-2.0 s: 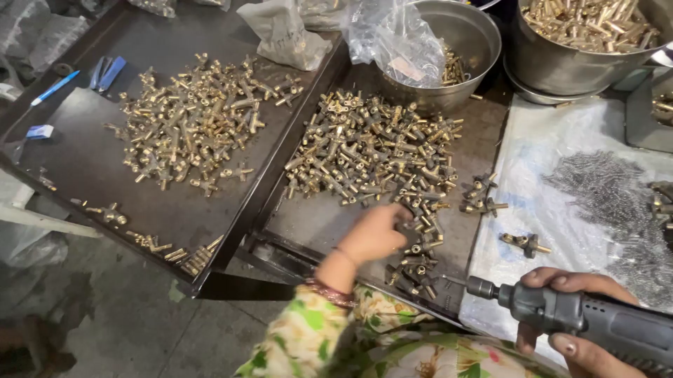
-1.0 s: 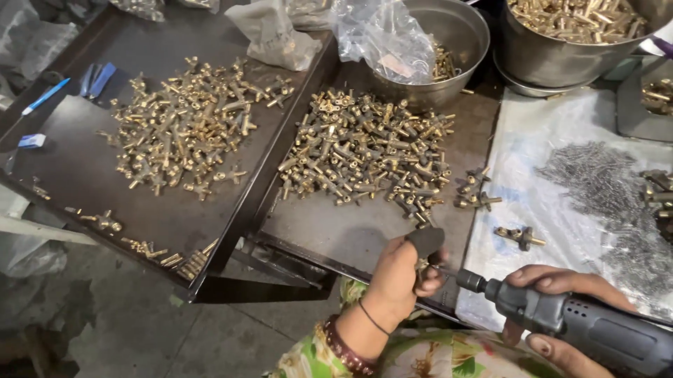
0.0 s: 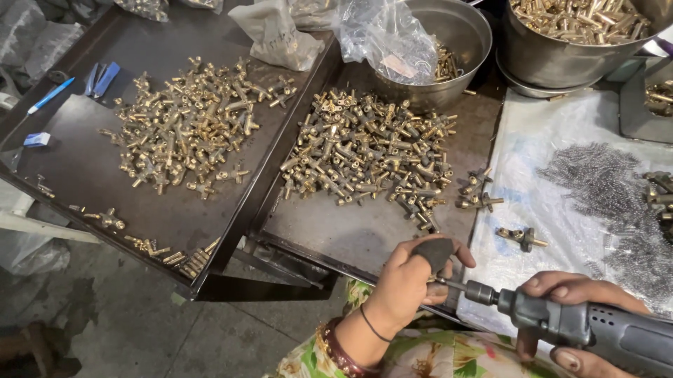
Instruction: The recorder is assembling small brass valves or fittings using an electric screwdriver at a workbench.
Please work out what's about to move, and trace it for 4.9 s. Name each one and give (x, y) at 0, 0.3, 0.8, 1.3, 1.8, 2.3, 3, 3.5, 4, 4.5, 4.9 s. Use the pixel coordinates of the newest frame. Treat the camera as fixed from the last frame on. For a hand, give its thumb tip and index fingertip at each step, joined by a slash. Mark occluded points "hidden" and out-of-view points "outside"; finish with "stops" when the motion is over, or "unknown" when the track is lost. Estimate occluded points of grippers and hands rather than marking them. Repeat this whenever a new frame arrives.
grey electric screwdriver: (589, 325) (598, 316) (602, 312) (586, 317) (582, 323) (587, 314) (579, 312) (575, 330) (559, 360) (560, 363) (572, 348)
brass valve: (433, 275) (353, 198) hidden hidden hidden hidden hidden hidden hidden hidden hidden
brass valve: hidden hidden (426, 228) (433, 267) (428, 263) (433, 275) hidden hidden hidden hidden hidden
brass valve: hidden hidden hidden hidden hidden hidden (401, 241) (431, 265) (434, 273) (435, 279) hidden
left hand: (441, 251)/(462, 263) (347, 190)/(361, 196) (417, 240)/(422, 226) (441, 226)/(459, 246) (424, 226)/(446, 258) (438, 240)/(458, 255) (412, 230)/(420, 229) (433, 231)/(449, 263) (436, 244)/(456, 260) (433, 249)/(456, 260) (384, 276)/(399, 245)
right hand: (552, 349)/(557, 293) (564, 339)/(579, 292) (569, 331)/(583, 281) (547, 335)/(561, 283) (541, 343)/(551, 290) (561, 334)/(561, 284) (549, 334)/(557, 282) (531, 341)/(544, 297) (564, 364)/(535, 337) (577, 368)/(545, 346) (534, 353)/(544, 313)

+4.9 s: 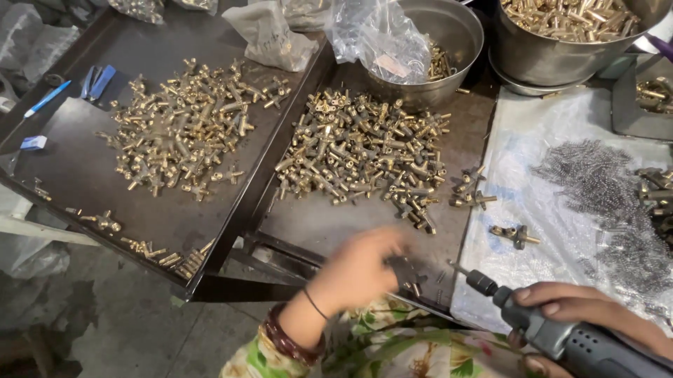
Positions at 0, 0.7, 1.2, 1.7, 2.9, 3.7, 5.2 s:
grey electric screwdriver: (570, 341) (550, 344) (563, 337) (571, 335) (579, 314) (598, 300) (585, 290)
brass valve: hidden (377, 239) (426, 269) (427, 259) (431, 269) hidden hidden
left hand: (383, 271)/(398, 241) (374, 246)/(377, 224) (432, 234)/(439, 260) (417, 221)/(447, 257) (425, 240)/(447, 244) (414, 274)/(437, 262) (427, 254)/(448, 251)
right hand: (532, 347)/(542, 307) (523, 353)/(524, 316) (525, 349)/(527, 308) (530, 341)/(540, 299) (547, 335)/(552, 282) (571, 326)/(583, 269) (571, 301)/(548, 258)

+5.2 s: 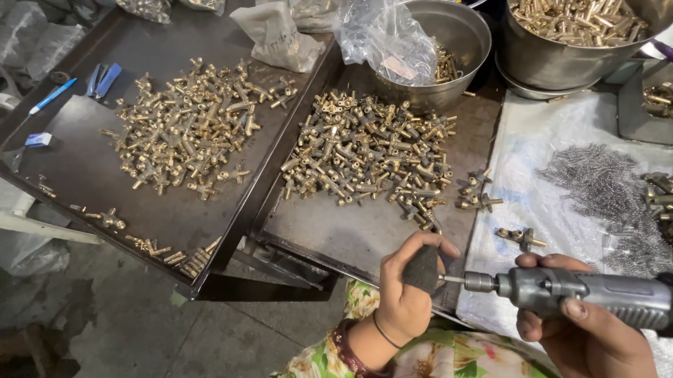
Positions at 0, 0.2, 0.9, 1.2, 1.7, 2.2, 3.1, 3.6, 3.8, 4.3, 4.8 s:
grey electric screwdriver: (584, 294) (588, 298) (590, 312) (590, 341) (534, 365) (530, 361) (528, 364) (520, 367) (524, 365) (572, 344) (570, 351)
brass valve: hidden hidden hidden hidden hidden hidden hidden (385, 256) (386, 253) (421, 270) (426, 269)
left hand: (429, 256)/(450, 253) (429, 247)/(450, 252) (426, 232)/(460, 249) (436, 244)/(461, 251) (456, 258)/(468, 282) (448, 250)/(462, 276) (387, 236)/(382, 216) (385, 267)/(388, 251) (382, 257)/(388, 245) (421, 239)/(429, 254) (425, 231)/(444, 264)
right hand: (571, 305)/(547, 262) (571, 314)/(549, 266) (565, 338)/(561, 279) (548, 355)/(561, 308) outside/(517, 368) outside/(514, 363) (557, 314)/(518, 344) (535, 369)/(505, 351) (534, 370)/(507, 348) (529, 350)/(540, 306) (538, 364)/(541, 319)

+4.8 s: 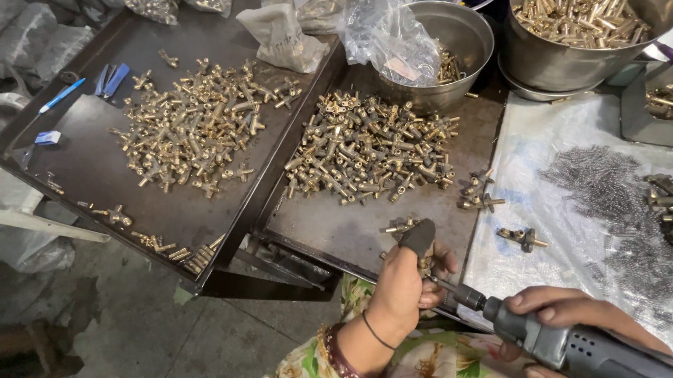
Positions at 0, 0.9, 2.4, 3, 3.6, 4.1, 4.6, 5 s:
grey electric screwdriver: (568, 348) (570, 344) (562, 341) (567, 340) (545, 363) (581, 347) (572, 346) (559, 333)
brass valve: (396, 226) (396, 226) (412, 258) (427, 267) (433, 277) (210, 116) hidden hidden
brass valve: (417, 228) (417, 228) (417, 228) (417, 228) (417, 228) (417, 228) (411, 213) (431, 264)
left hand: (426, 229)/(444, 261) (379, 204)/(386, 178) (408, 224)/(422, 236) (426, 231)/(445, 261) (441, 246)/(458, 267) (298, 169)/(305, 143) (412, 222)/(421, 208) (437, 233)/(443, 260)
right hand: (537, 360)/(539, 316) (533, 348)/(547, 312) (528, 348)/(531, 309) (527, 345)/(539, 305) (553, 376)/(533, 358) (540, 346)/(560, 311) (530, 348)/(544, 311) (522, 340)/(529, 301)

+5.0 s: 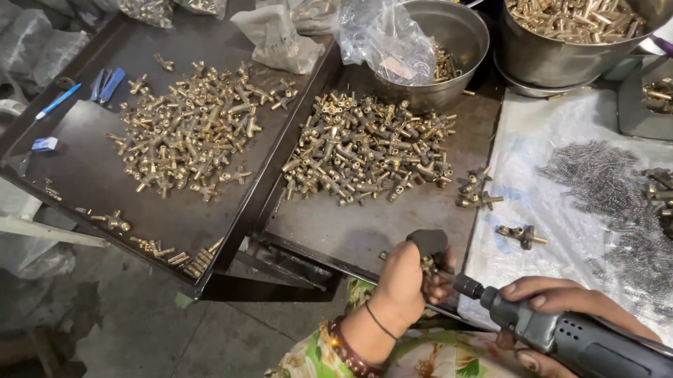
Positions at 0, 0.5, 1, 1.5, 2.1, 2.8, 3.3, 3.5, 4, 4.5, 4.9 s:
grey electric screwdriver: (559, 334) (566, 350) (548, 365) (576, 340) (563, 336) (577, 333) (584, 306) (582, 305) (579, 301) (562, 314) (567, 319)
brass valve: (429, 267) (430, 260) (438, 281) hidden hidden hidden hidden hidden hidden hidden hidden
brass valve: (428, 251) (428, 251) (428, 251) (428, 251) (413, 253) (423, 264) (433, 279) (401, 246) hidden hidden hidden
brass valve: (385, 255) (385, 255) (385, 255) (385, 255) (385, 255) (385, 255) (385, 255) (387, 251) (389, 246) (422, 271) (422, 261)
left hand: (436, 235)/(442, 262) (422, 221)/(450, 258) (443, 254)/(463, 270) (409, 256)/(412, 229) (412, 229)/(420, 230) (417, 225)/(446, 260) (424, 247)/(447, 256) (404, 253)/(407, 208) (379, 261)/(386, 237) (429, 236)/(438, 265) (410, 219)/(439, 256)
right hand: (522, 342)/(529, 302) (537, 363)/(533, 321) outside/(531, 359) (532, 347)/(549, 304) (529, 347)/(532, 306) (533, 354)/(543, 302) (556, 330)/(547, 277) (555, 332)/(551, 277) (551, 330)/(552, 273) (525, 332)/(530, 282) (532, 336)/(539, 285)

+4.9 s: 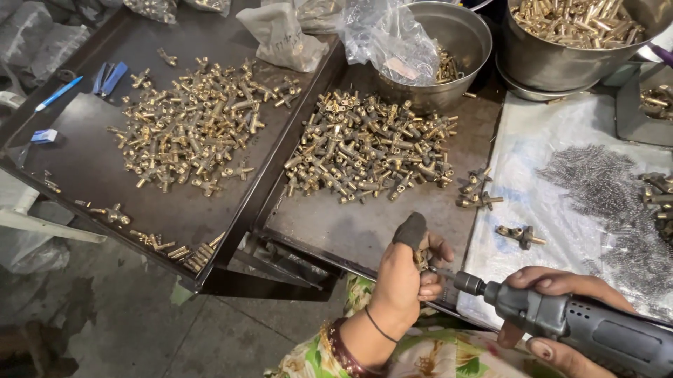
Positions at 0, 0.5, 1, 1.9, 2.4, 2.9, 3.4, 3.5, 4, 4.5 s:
grey electric screwdriver: (568, 318) (569, 324) (582, 328) (544, 363) (558, 359) (579, 355) (542, 364) (539, 367) (529, 365) (581, 303)
brass valve: (425, 259) (430, 268) (428, 264) (437, 284) (429, 273) (434, 278) (437, 282) (435, 284) (436, 283) (508, 306)
left hand: (413, 218)/(441, 255) (429, 246)/(448, 257) (428, 227)/(451, 255) (454, 265)/(473, 281) (445, 236)/(468, 272) (447, 247)/(471, 267) (456, 254)/(476, 277) (458, 258)/(476, 280) (459, 258)/(475, 282) (529, 361)/(558, 268)
right hand: (533, 335)/(541, 285) (530, 338)/(533, 290) (541, 345)/(553, 294) outside/(539, 367) (582, 366)/(552, 348) (588, 349)/(557, 328) (548, 375)/(541, 363) outside/(531, 373) outside/(523, 371) (526, 324)/(534, 299)

